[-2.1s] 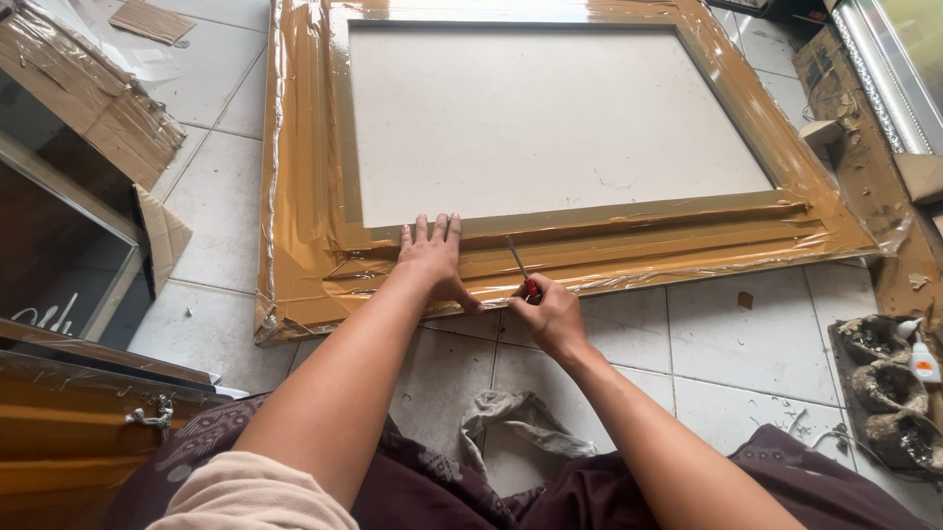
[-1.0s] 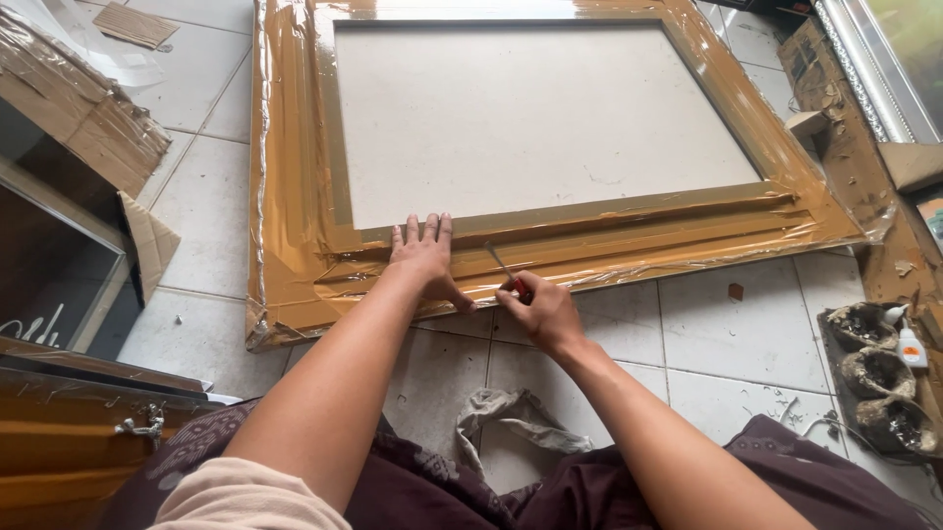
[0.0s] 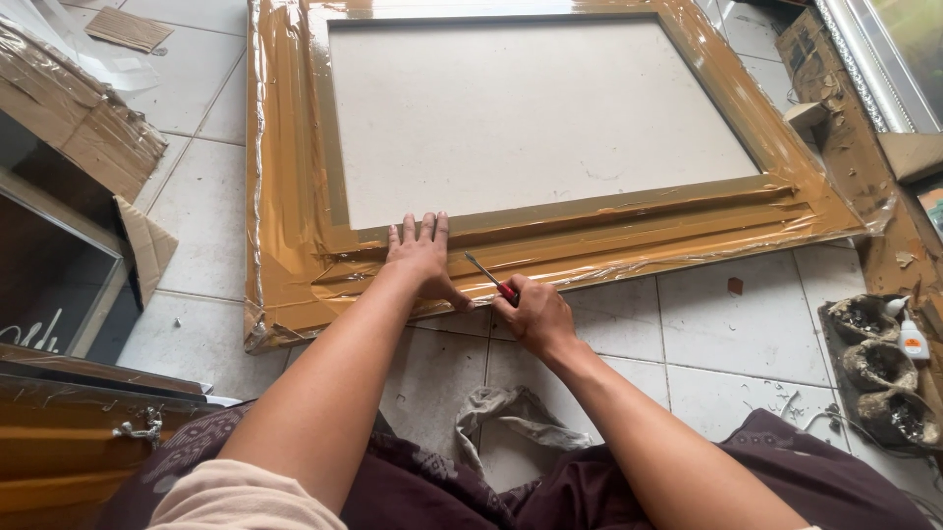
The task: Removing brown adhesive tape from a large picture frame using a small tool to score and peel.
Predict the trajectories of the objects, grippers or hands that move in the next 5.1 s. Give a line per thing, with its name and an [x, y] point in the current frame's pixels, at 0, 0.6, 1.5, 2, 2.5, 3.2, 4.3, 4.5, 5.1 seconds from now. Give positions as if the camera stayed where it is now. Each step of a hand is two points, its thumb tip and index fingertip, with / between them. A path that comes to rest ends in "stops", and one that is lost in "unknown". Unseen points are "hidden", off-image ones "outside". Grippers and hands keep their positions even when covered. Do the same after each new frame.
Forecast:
large picture frame covered in brown tape: [520, 106] [520, 106] [520, 106] [520, 106] [520, 106] [560, 118] [534, 81] [531, 88] [531, 75]
red-handled screwdriver: [502, 289] [506, 289] [807, 322] [840, 378] [858, 233] [634, 290] [628, 274] [610, 266] [602, 276]
left hand: [476, 313]/[442, 218] [477, 314]/[443, 218] [477, 306]/[448, 214] [472, 310]/[444, 221] [620, 104]/[518, 194] [415, 247]/[387, 237] [527, 332]/[503, 248] [496, 332]/[497, 257] [499, 324]/[478, 247]
right hand: [495, 301]/[501, 301] [498, 299]/[504, 303] [781, 340]/[790, 343] [807, 380]/[811, 402] [816, 229]/[801, 220] [616, 284]/[605, 265] [617, 263]/[618, 252] [605, 251]/[602, 231] [596, 296]/[598, 270]

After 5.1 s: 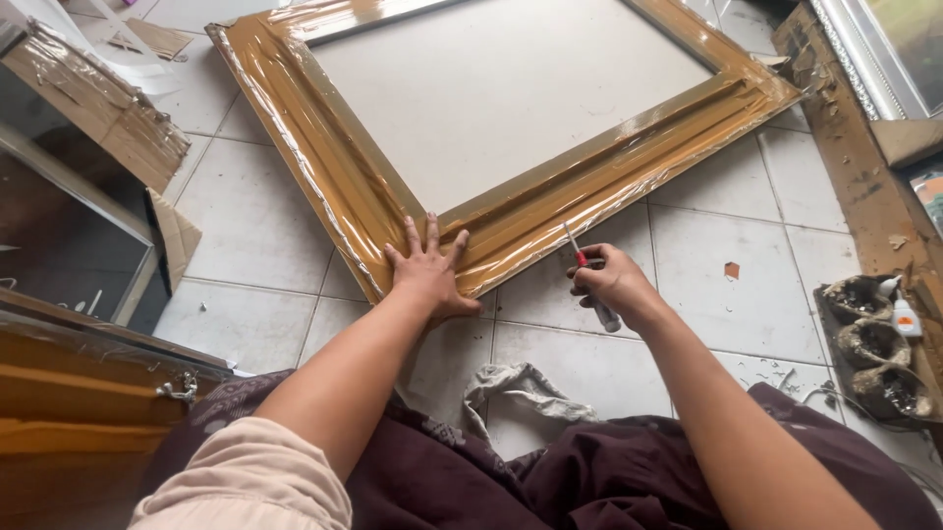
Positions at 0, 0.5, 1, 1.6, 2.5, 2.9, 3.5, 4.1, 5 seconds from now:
red-handled screwdriver: [582, 261] [597, 264] [581, 264] [572, 265] [567, 260] [567, 263] [563, 270] [558, 260] [560, 250]
left hand: [481, 309]/[462, 235] [501, 289]/[469, 237] [507, 297]/[474, 224] [504, 295]/[474, 221] [502, 294]/[473, 220] stops
right hand: [574, 280]/[581, 255] [594, 273]/[595, 257] [586, 262]/[582, 264] [579, 267]/[572, 262] [574, 263]/[563, 258] [575, 269]/[565, 266] [568, 267]/[556, 291] [558, 258]/[586, 296] [548, 261]/[560, 279]

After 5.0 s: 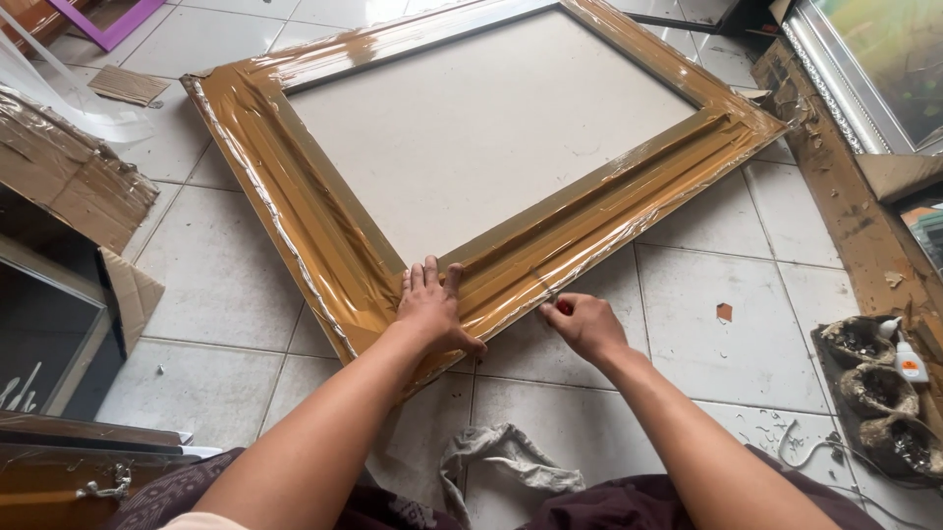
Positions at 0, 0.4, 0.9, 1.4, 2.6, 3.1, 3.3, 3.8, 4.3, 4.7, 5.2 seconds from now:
red-handled screwdriver: [554, 300] [546, 316] [544, 320] [532, 326] [543, 325] [542, 298] [529, 302] [527, 289] [526, 299] [537, 293] [540, 287]
right hand: [541, 313]/[554, 331] [557, 322]/[553, 322] [548, 331]/[539, 322] [529, 339]/[525, 341] [537, 334]/[546, 350] [535, 312]/[531, 292] [529, 312]/[525, 300] [519, 303]/[518, 298] [521, 309]/[526, 312] [524, 308]/[527, 310] [523, 301]/[525, 300]

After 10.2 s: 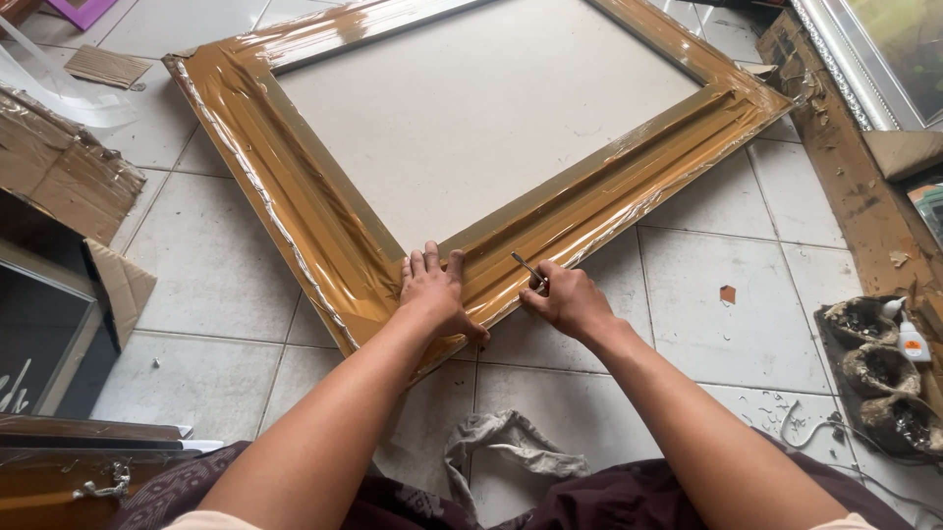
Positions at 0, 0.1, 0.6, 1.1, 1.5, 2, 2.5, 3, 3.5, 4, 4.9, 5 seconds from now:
red-handled screwdriver: [538, 277] [536, 278] [526, 283] [645, 270] [853, 350] [877, 360] [572, 310] [552, 323] [550, 322] [536, 328] [595, 290] [584, 294]
left hand: [489, 342]/[456, 253] [489, 341]/[457, 253] [489, 339]/[456, 256] [493, 337]/[460, 250] [502, 325]/[475, 244] [488, 274]/[478, 288] [492, 290]/[463, 278] [509, 329]/[468, 247] [508, 329]/[473, 249] [512, 330]/[457, 247] [496, 336]/[464, 255] [494, 339]/[464, 255]
right hand: [527, 296]/[533, 293] [527, 295]/[534, 296] [522, 289]/[531, 294] [633, 304]/[638, 299] [817, 362]/[818, 357] [853, 335]/[855, 345] [577, 334]/[573, 298] [558, 336]/[552, 316] [554, 344]/[549, 320] [531, 353]/[530, 328] [611, 253]/[600, 285] [570, 249]/[570, 270]

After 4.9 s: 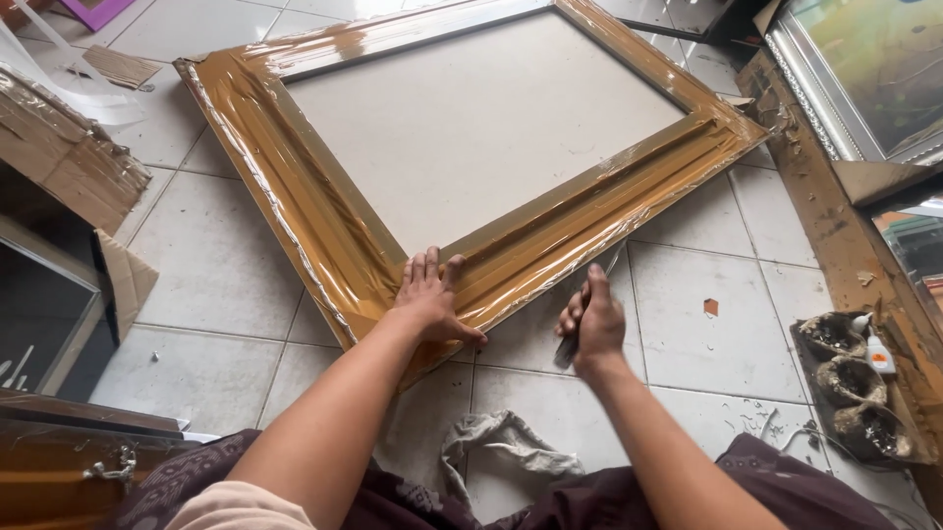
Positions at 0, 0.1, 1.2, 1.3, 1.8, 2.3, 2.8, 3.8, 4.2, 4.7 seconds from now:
red-handled screwdriver: [584, 302] [573, 306] [516, 298] [516, 299] [518, 297] [524, 292] [590, 259] [810, 334] [562, 320] [525, 360]
left hand: [485, 344]/[457, 264] [483, 347]/[456, 264] [481, 350]/[456, 266] [480, 351]/[456, 266] [483, 350]/[455, 265] [484, 350]/[457, 266] [482, 352]/[459, 264] [514, 205]/[516, 295] [498, 365]/[479, 343] [470, 397]/[472, 339]
right hand: [600, 267]/[588, 297] [560, 262]/[559, 282] [510, 318]/[513, 312] [511, 319]/[513, 312] [511, 312]/[513, 309] [509, 310]/[511, 307] [570, 271]/[573, 279] [780, 330]/[783, 346] [567, 342]/[564, 321] [529, 378]/[522, 352]

